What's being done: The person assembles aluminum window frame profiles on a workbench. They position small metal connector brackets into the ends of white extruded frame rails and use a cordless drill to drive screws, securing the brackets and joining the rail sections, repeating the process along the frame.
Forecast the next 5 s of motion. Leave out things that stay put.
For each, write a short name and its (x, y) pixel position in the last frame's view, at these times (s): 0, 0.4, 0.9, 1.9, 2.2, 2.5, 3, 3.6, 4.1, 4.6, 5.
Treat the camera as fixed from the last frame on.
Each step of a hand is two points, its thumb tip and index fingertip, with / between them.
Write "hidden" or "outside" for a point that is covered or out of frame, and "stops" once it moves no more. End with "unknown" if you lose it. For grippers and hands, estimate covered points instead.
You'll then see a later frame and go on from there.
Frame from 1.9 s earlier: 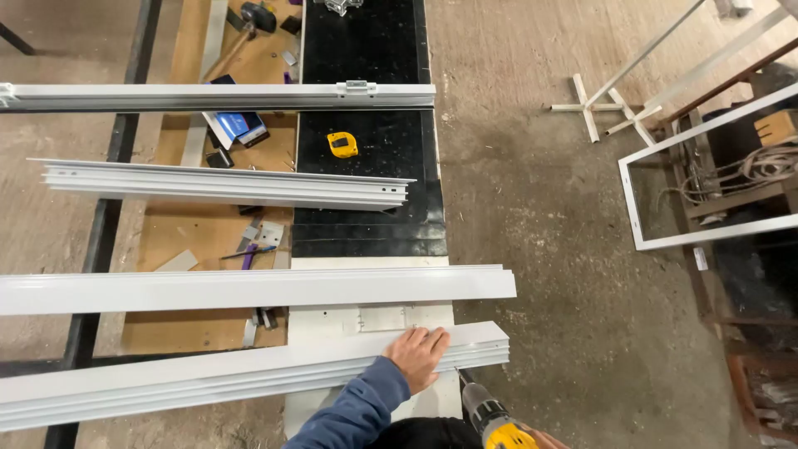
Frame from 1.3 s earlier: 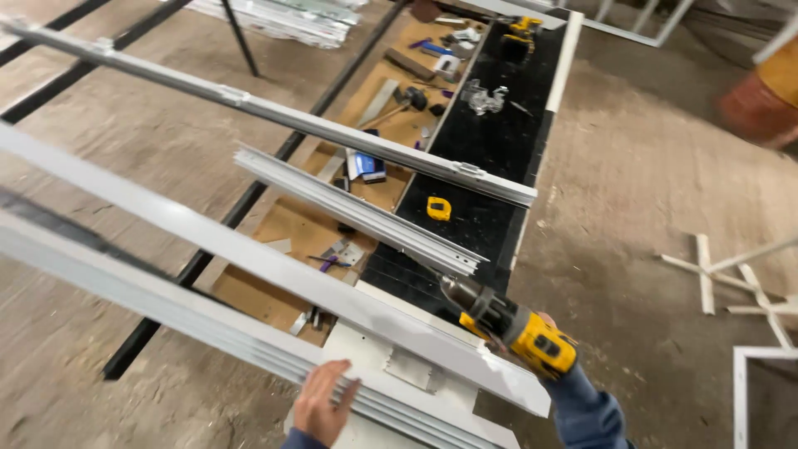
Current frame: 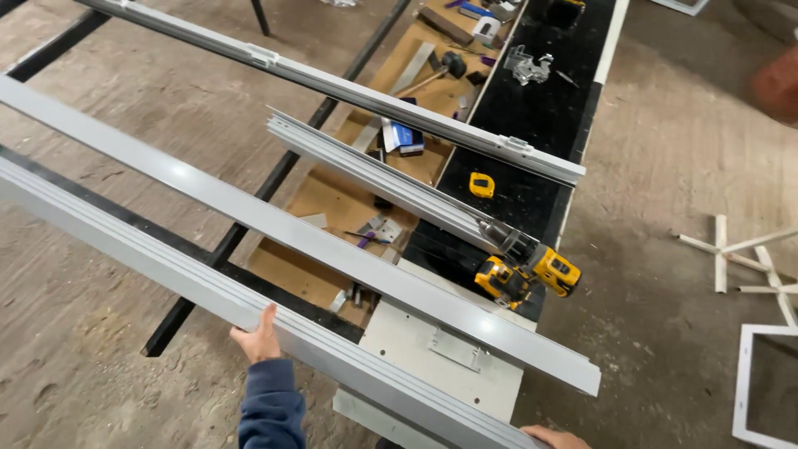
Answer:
long white aluminum rail: (256, 314) (301, 321) (403, 355) stops
long white aluminum rail: (287, 229) (287, 229) (287, 229) (287, 229) (287, 229) (287, 229) (287, 229) (287, 229) (357, 276) (348, 287) (352, 275)
small aluminum profile bracket: (456, 349) (456, 349) (456, 349) (542, 416) (542, 419) (543, 417) (551, 384) (543, 379) (543, 384) (536, 380) (546, 362)
left hand: (267, 298)/(247, 306) (288, 292)/(240, 312) (429, 350)/(425, 332) (520, 416)/(521, 393) (528, 411)/(522, 399) (528, 411)/(522, 400) (531, 379)/(524, 370) (525, 369)/(517, 365) (386, 301)/(385, 263) (350, 298)/(366, 280) (357, 281)/(372, 267)

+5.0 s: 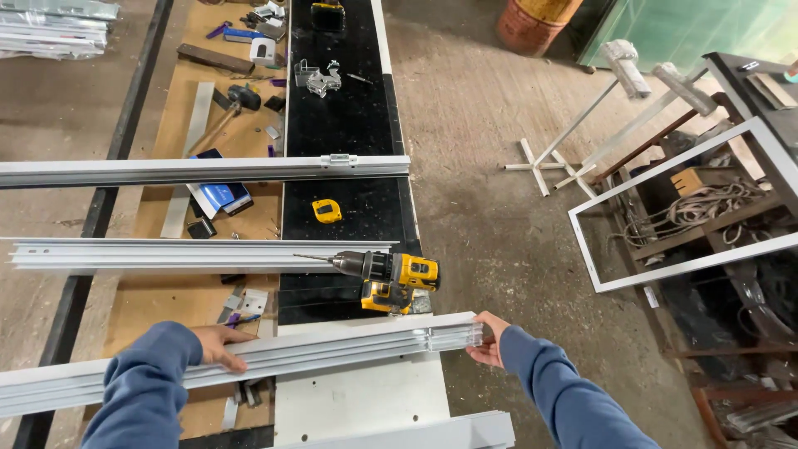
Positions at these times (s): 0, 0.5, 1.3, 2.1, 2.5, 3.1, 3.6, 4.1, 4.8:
yellow cordless drill with bit: (393, 273) (393, 273) (393, 273) (393, 273) (393, 273) (393, 273) (393, 273) (434, 249) (486, 267)
long white aluminum rail: (243, 360) (245, 357) (263, 365) (320, 332) (311, 336) (296, 339) (302, 347) (250, 350) (251, 350)
left hand: (245, 372)/(258, 345) (251, 359)/(250, 344) (440, 350)/(436, 327) (436, 343)/(435, 320) (436, 345)/(433, 321) stops
right hand: (477, 317)/(471, 339) (473, 315)/(474, 332) (467, 318)/(475, 338) (481, 343)/(470, 316) (476, 345)/(469, 316) (477, 352)/(471, 318) (465, 293)/(458, 260) (426, 281)/(419, 269) (498, 294)/(479, 282)

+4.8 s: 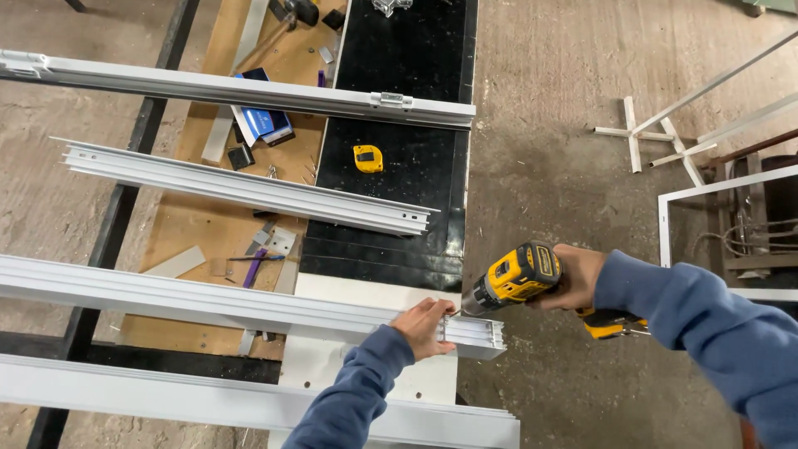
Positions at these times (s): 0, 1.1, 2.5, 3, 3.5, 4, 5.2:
yellow cordless drill with bit: (530, 278) (493, 281) (577, 266) (564, 280) (562, 282) (552, 286) (543, 290)
long white aluminum rail: (249, 308) (257, 310) (309, 313) (300, 309) (309, 309) (311, 311) (303, 310)
right hand: (537, 309)/(518, 288) (509, 304)/(492, 278) (586, 297)/(570, 284) (577, 310)/(572, 302) (575, 313)/(567, 305) (566, 315)/(563, 306) (561, 320)/(551, 295)

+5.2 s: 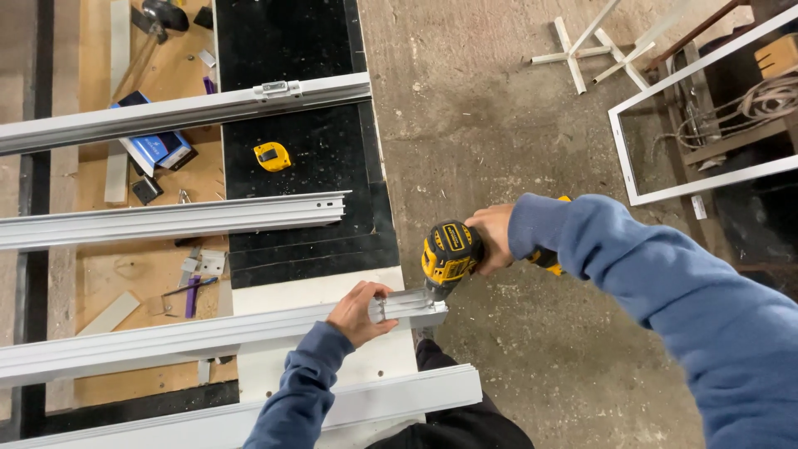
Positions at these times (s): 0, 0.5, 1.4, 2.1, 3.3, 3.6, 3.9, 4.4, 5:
yellow cordless drill with bit: (459, 251) (500, 249) (443, 249) (415, 240) (411, 244) (505, 269) (506, 277) (499, 280) (493, 270)
long white aluminum rail: (224, 335) (194, 332) (203, 317) (176, 314) (158, 347) (185, 313) (189, 313) (167, 321) (150, 330)
small aluminum profile bracket: (409, 304) (354, 258) (335, 256) stops
left hand: (393, 325)/(386, 296) (342, 278)/(332, 259) (373, 324)/(345, 297) (370, 326)/(344, 296) (374, 343)/(348, 308) (404, 330)/(381, 284) (434, 311)/(409, 282) (432, 306)/(408, 285) (414, 298)/(418, 297)
right hand: (486, 275)/(475, 251) (504, 286)/(483, 264) (464, 269)/(439, 238) (433, 259)/(408, 236) (439, 259)/(425, 250) (524, 293)/(498, 260) (523, 304)/(506, 266) (521, 304)/(503, 264) (511, 299)/(500, 264)

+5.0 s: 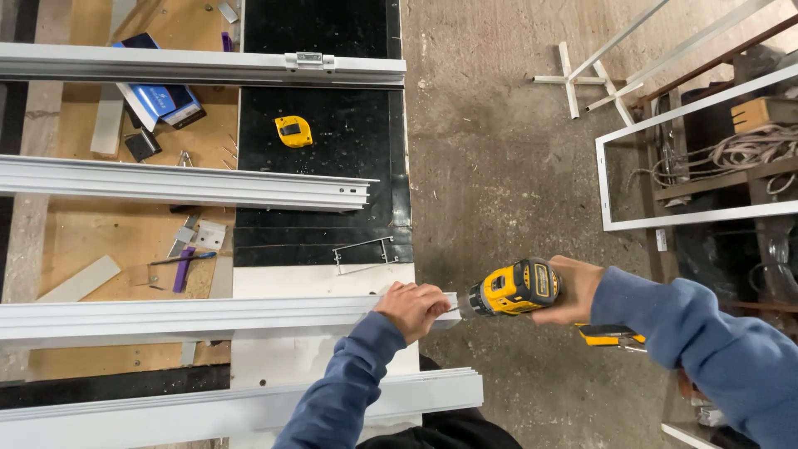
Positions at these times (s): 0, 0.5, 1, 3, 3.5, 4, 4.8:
yellow cordless drill with bit: (524, 289) (512, 293) (512, 295) hidden (473, 235) (409, 107) (400, 114)
long white aluminum rail: (243, 413) (243, 413) (243, 413) (243, 413) (243, 413) (243, 413) (65, 388)
long white aluminum rail: (231, 318) (198, 331) (175, 335) outside stops
left hand: (441, 306)/(443, 306) (426, 331)/(416, 296) (426, 333)/(415, 296) (356, 277)/(340, 252) (320, 347)/(303, 333) (264, 434)/(240, 433) (73, 398)/(66, 413)

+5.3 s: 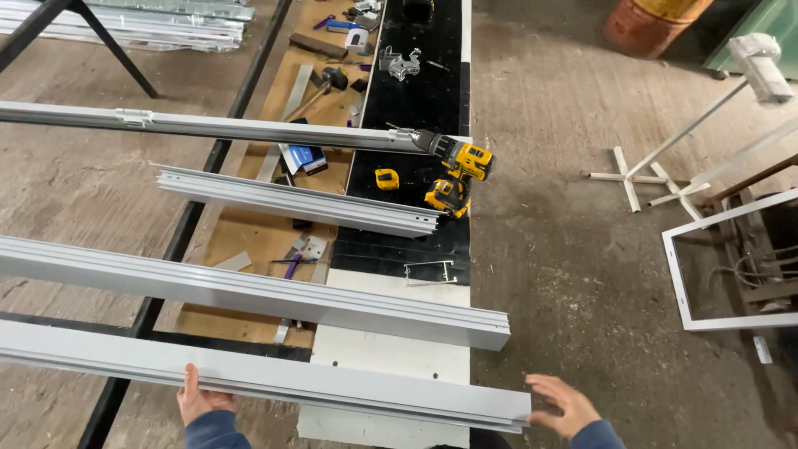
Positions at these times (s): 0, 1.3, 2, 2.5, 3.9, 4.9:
long white aluminum rail: (262, 377) (459, 209) (442, 232) (454, 230) (450, 224) (444, 228)
small aluminum profile bracket: (429, 273) (505, 389) (511, 392) (512, 401) (505, 405) (506, 402)
left hand: (188, 366)/(197, 359) (377, 417)/(383, 387) (378, 431)/(384, 392) (376, 428)/(384, 390) stops
right hand: (532, 411)/(530, 376) (526, 408)/(512, 374) (533, 422)/(524, 384) (533, 430)/(528, 410) (526, 427)/(512, 394) (529, 424)/(521, 398)

